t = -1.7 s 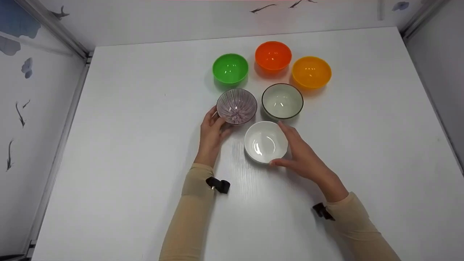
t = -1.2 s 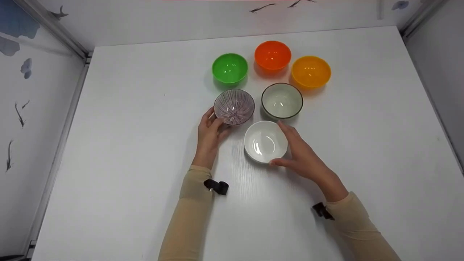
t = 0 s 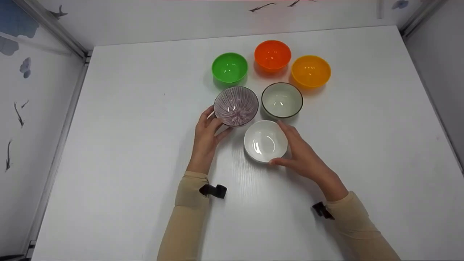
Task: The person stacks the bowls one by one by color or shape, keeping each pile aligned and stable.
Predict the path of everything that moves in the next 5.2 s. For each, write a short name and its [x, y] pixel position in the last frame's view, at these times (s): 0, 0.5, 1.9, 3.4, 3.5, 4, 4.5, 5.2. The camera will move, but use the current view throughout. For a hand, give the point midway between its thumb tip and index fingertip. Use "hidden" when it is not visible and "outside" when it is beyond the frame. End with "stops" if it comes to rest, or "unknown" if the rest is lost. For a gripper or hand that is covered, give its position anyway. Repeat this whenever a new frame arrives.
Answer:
purple striped ceramic bowl: [236, 106] [240, 109] [251, 120] [261, 128] [261, 129] [264, 132] [267, 133] [268, 136]
left hand: [223, 113] [226, 114] [236, 122] [245, 128] [245, 128] [247, 130] [252, 133] [258, 140]

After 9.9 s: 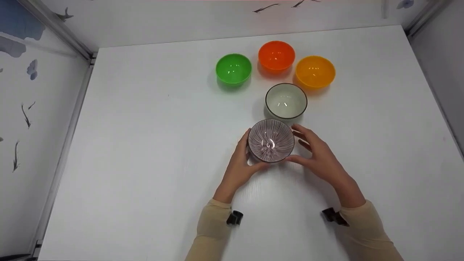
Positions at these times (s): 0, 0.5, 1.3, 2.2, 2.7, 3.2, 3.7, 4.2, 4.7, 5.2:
right hand: [291, 143] [301, 127] [307, 111] [303, 106] stops

